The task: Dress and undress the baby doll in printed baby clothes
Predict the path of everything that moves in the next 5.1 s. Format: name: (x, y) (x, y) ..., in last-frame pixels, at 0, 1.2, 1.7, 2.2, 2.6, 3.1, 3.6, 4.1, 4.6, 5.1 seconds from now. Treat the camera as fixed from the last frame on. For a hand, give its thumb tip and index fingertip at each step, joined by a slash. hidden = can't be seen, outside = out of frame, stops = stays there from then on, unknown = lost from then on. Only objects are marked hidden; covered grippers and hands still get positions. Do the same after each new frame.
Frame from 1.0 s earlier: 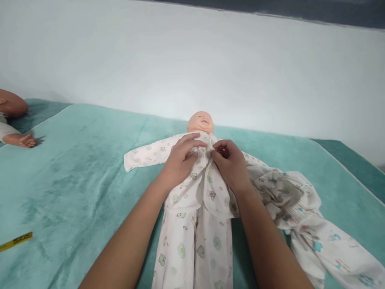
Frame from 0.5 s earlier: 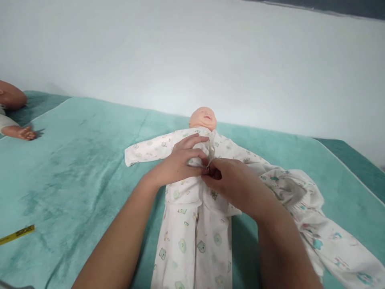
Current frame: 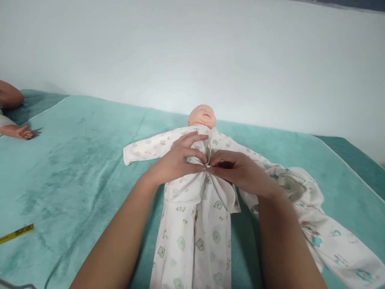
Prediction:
baby doll with white cloth body: (199, 173) (199, 173) (199, 173) (199, 173) (196, 169) (201, 171) (211, 169) (202, 175) (200, 170) (196, 172)
baby shirt with green print: (196, 175) (195, 173) (192, 167) (155, 153) (157, 172) (155, 167) (162, 172) (155, 173) (161, 172) (240, 175)
left hand: (206, 169)/(207, 168) (204, 163)/(210, 160) (192, 141)/(189, 144) (130, 132)/(130, 132) (171, 142)/(174, 133) (150, 141)/(156, 137) (146, 145)/(152, 135) (145, 150)/(144, 136) (144, 154)/(141, 142) (231, 152)/(227, 148)
right hand: (210, 169)/(213, 175) (213, 159)/(215, 161) (240, 148)/(240, 148) unknown

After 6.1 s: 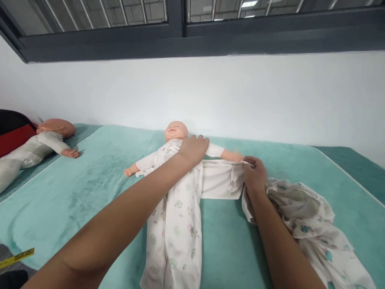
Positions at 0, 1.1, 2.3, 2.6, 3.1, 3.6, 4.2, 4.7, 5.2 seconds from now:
baby doll with white cloth body: (176, 177) (178, 186) (178, 186) (178, 186) (178, 186) (178, 186) (178, 186) (178, 186) (187, 179)
baby shirt with green print: (221, 180) (219, 188) stops
baby pants with green print: (176, 221) (179, 224) (175, 234) (176, 239) (177, 247) outside (121, 248) (126, 239) (126, 239)
left hand: (199, 151)/(204, 146) (175, 167)/(172, 157) (155, 213)/(153, 208) (152, 240)/(157, 217) outside/(159, 236) outside/(159, 272) (92, 242)/(104, 212) (85, 236)/(103, 209) unknown
right hand: (243, 164)/(245, 158) (190, 159)/(198, 159) (192, 208)/(201, 209) (187, 241)/(194, 236) outside/(190, 244) outside outside/(137, 261) (151, 195)/(154, 188) (187, 144)/(195, 145)

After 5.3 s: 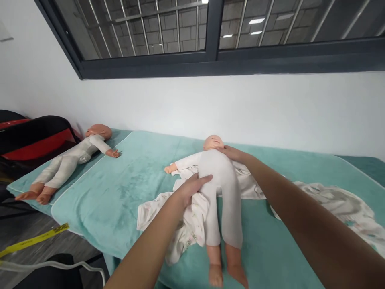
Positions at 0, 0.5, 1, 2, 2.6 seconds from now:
baby doll with white cloth body: (217, 177) (177, 157) (146, 153) (122, 207) (122, 207)
baby shirt with green print: (248, 183) (248, 183) (248, 183) (223, 237) outside
baby pants with green print: (183, 221) (183, 221) (183, 221) (175, 279) outside
left hand: (214, 177)/(212, 176) (170, 146)/(174, 148) (140, 148)/(144, 151) (165, 214)/(162, 218) (251, 265)/(247, 205)
right hand: (215, 148)/(215, 151) (181, 129)/(184, 134) (154, 134)/(159, 133) (220, 192)/(225, 194) (239, 246)/(217, 203)

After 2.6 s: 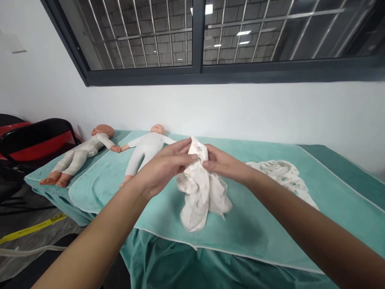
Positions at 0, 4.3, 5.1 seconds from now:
baby shirt with teal print: (265, 170) (265, 170) (263, 183)
baby pants with teal print: (293, 182) (284, 163) (215, 177)
left hand: (199, 156)/(205, 146) (205, 223)/(213, 220) (191, 178)/(194, 169)
right hand: (201, 162)/(194, 154) (276, 141)/(279, 148) (263, 190)/(266, 180)

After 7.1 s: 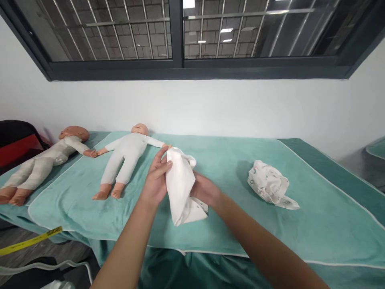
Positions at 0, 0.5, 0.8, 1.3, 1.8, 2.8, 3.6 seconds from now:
baby shirt with teal print: (182, 186) (196, 166) (203, 181) (185, 179) (195, 178) (198, 181) (192, 170)
left hand: (173, 164)/(168, 150) (171, 164)/(167, 155) (185, 151)/(177, 129) (148, 155)/(147, 145) (166, 169)/(169, 163) (167, 158)/(162, 160) (182, 159)/(181, 151)
right hand: (187, 173)/(180, 176) (208, 119)/(204, 116) (188, 145)/(179, 138) (200, 161)/(202, 161) (221, 160)/(212, 157) (227, 159)/(226, 158) (199, 160)/(203, 152)

